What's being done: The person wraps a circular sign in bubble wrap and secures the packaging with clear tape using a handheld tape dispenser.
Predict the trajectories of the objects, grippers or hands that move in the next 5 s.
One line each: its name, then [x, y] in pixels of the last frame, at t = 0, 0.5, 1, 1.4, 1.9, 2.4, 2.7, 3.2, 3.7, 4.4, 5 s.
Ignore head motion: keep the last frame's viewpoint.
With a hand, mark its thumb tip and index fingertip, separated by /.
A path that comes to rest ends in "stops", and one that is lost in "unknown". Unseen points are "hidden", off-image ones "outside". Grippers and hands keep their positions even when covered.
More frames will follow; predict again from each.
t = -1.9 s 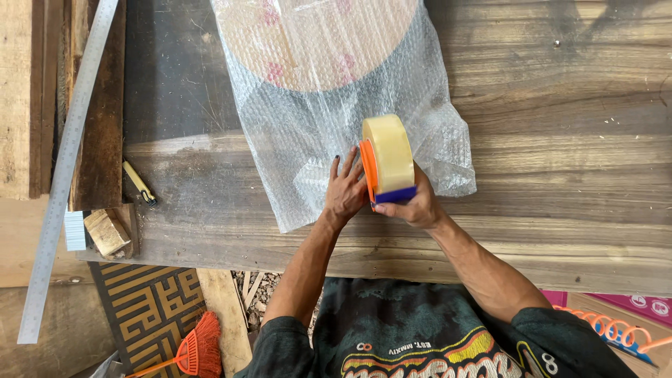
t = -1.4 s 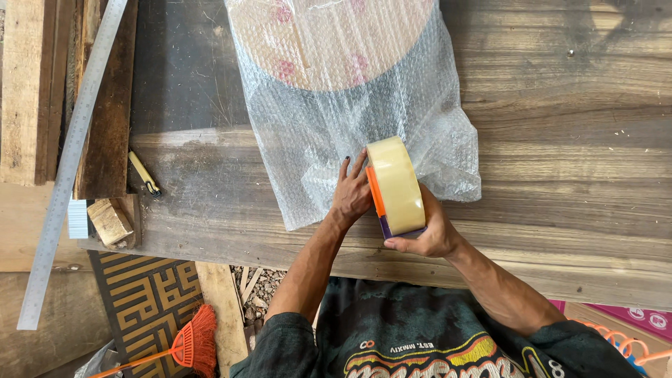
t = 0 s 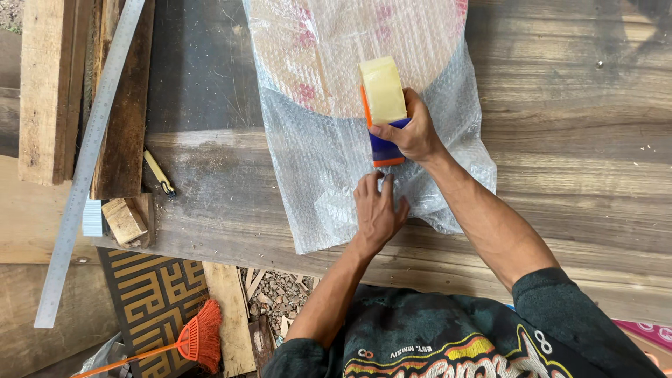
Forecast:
orange and blue tape dispenser with clear tape: [383, 108] [387, 121] [385, 175] [395, 178] [386, 155] [365, 68] [364, 60] [366, 49] outside outside outside
round sign in bubble wrap: [357, 38] [357, 38] [367, 65] [368, 53] stops
left hand: [404, 199]/[390, 177] [419, 203]/[390, 173] [411, 242]/[389, 214] [405, 212]/[348, 174] [404, 210]/[351, 172] [404, 210]/[343, 177] [403, 198]/[348, 156] [396, 155]/[351, 103] [397, 158]/[352, 102] [366, 89]/[358, 63] [373, 76]/[361, 66]
right hand: [367, 128]/[386, 109] [370, 137]/[388, 116] [364, 189]/[382, 162] [369, 183]/[382, 162] [364, 153]/[375, 139] [359, 63]/[363, 48] [349, 69]/[363, 57] [359, 71]/[369, 58] outside [319, 47]/outside [301, 69]/[320, 53]

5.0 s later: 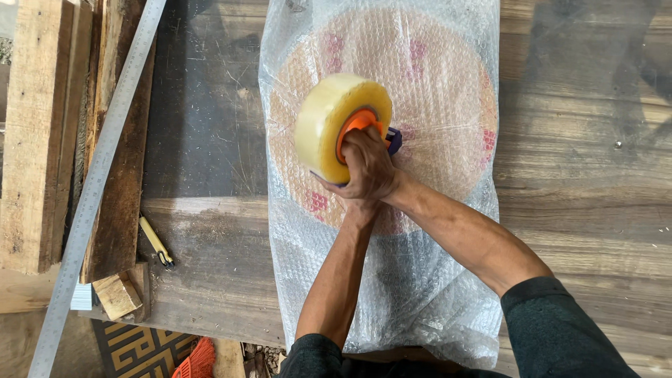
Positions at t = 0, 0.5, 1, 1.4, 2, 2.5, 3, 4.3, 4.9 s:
orange and blue tape dispenser with clear tape: [346, 130] [411, 76] [384, 89] [410, 71] [501, 167] [584, 236] [594, 256] stops
round sign in bubble wrap: [382, 121] [382, 121] [382, 121] [382, 121] [382, 121] [382, 121] [377, 114] [346, 103] [334, 98]
left hand: [387, 156]/[374, 142] [386, 144]/[382, 142] [379, 148]/[360, 125] [389, 160]/[372, 132] [412, 152]/[390, 127] [413, 209]/[385, 176] [381, 217]/[351, 191] [336, 192]/[295, 171] [320, 174]/[279, 160]
right hand: [317, 172]/[338, 158] [386, 101]/[411, 64] [345, 135]/[383, 98] [365, 118]/[410, 84] [448, 199]/[481, 169] [525, 245]/[561, 229] [426, 262]/[458, 219] [412, 206]/[403, 165] [362, 226]/[355, 166]

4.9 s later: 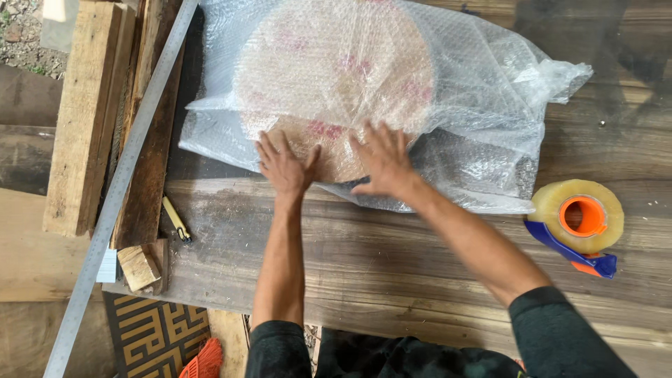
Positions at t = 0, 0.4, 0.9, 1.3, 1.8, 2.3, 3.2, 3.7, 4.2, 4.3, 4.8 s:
round sign in bubble wrap: [335, 86] [335, 89] [340, 101] [353, 118] [352, 120] [381, 122] [446, 122] [451, 121] [438, 120] [438, 121] [452, 132]
left hand: [321, 148]/[285, 137] [312, 140]/[271, 136] [331, 170]/[293, 168] [315, 191]/[291, 190] [294, 150]/[254, 134] [347, 195]/[303, 180] [430, 233]/[431, 223] [436, 240]/[431, 235] [431, 243]/[425, 233] [431, 247]/[427, 235] [432, 247]/[435, 237]
right hand: [358, 194]/[352, 138] [360, 186]/[349, 157] [371, 200]/[367, 170] [384, 215]/[394, 181] [345, 223]/[347, 183] [423, 223]/[405, 174] [460, 239]/[467, 218] [477, 229]/[473, 214] [426, 270]/[424, 248] [422, 284]/[424, 262] [423, 316]/[423, 307]

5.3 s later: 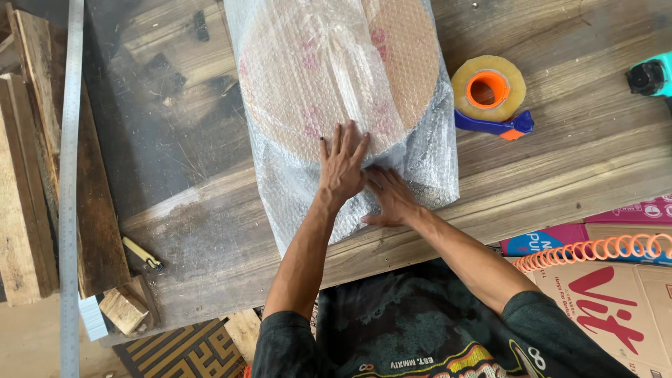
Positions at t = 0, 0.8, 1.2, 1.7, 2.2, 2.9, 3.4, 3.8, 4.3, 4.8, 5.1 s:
round sign in bubble wrap: [339, 69] [339, 69] [339, 69] [339, 69] [339, 70] [341, 71] [339, 68] [341, 71] [341, 85] stops
left hand: [360, 172]/[367, 136] [366, 169]/[365, 126] [360, 174]/[365, 136] [376, 195]/[382, 175] [374, 204]/[370, 197] [366, 194]/[369, 177] [369, 184]/[368, 172] [368, 168]/[364, 123] [368, 189]/[372, 150] [376, 204]/[373, 184] [373, 194]/[368, 183]
right hand: [359, 221]/[359, 179] [379, 217]/[372, 210] [379, 207]/[379, 204] [379, 214]/[381, 213] [380, 214]/[379, 210] [374, 206]/[376, 190] [383, 196]/[380, 186] [379, 202]/[381, 192] [376, 204]/[392, 210] [377, 188]/[383, 187] [387, 219]/[386, 219]

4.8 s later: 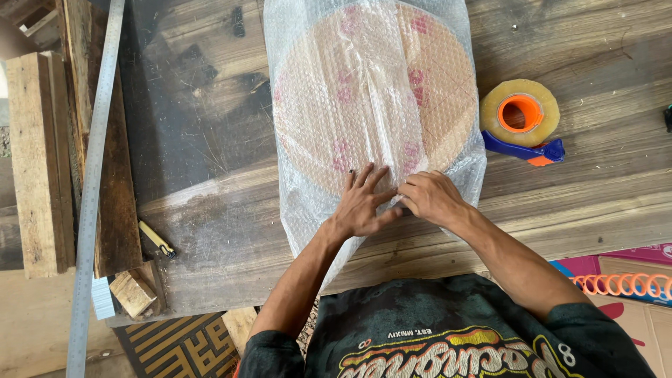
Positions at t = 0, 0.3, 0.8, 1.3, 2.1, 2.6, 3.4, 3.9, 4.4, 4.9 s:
left hand: [401, 216]/[398, 195] [396, 205]/[392, 194] [390, 204]/[396, 193] [389, 192]/[384, 187] [383, 179]/[382, 176] [382, 177]/[381, 175] [370, 204]/[367, 196] [363, 195]/[359, 192] [352, 212]/[348, 193] [349, 171]/[348, 167]
right hand: [401, 200]/[407, 199] [408, 232]/[406, 231] [401, 210]/[402, 207] [399, 182]/[399, 179] [450, 170]/[443, 161] [391, 203]/[388, 179] [390, 195]/[400, 167] [402, 191]/[414, 173] [409, 176]/[421, 176] [408, 170]/[419, 172]

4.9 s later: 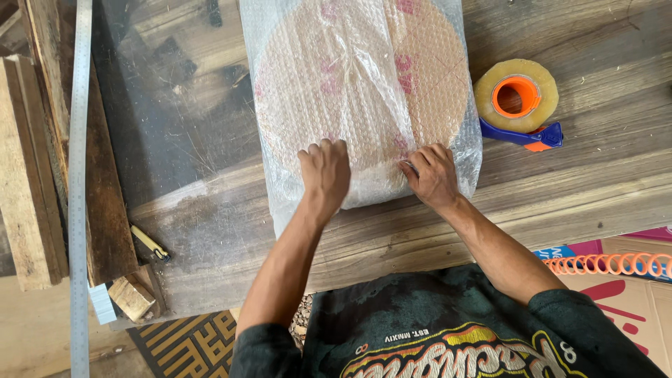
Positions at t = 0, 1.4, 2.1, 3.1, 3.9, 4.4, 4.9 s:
orange and blue tape dispenser with clear tape: [517, 103] [515, 101] [491, 119] [384, 154] [383, 155] [376, 156] [367, 76]
left hand: [336, 165]/[335, 161] [391, 167]/[375, 142] [388, 169]/[374, 141] [361, 187]/[367, 151] [372, 183]/[367, 150] [372, 182]/[369, 150] [395, 195]/[362, 146]
right hand: [397, 162]/[409, 163] [480, 137]/[496, 98] [476, 151]/[505, 107] [377, 178]/[391, 153] [377, 176]/[393, 151] [373, 208]/[391, 159] [363, 92]/[380, 63]

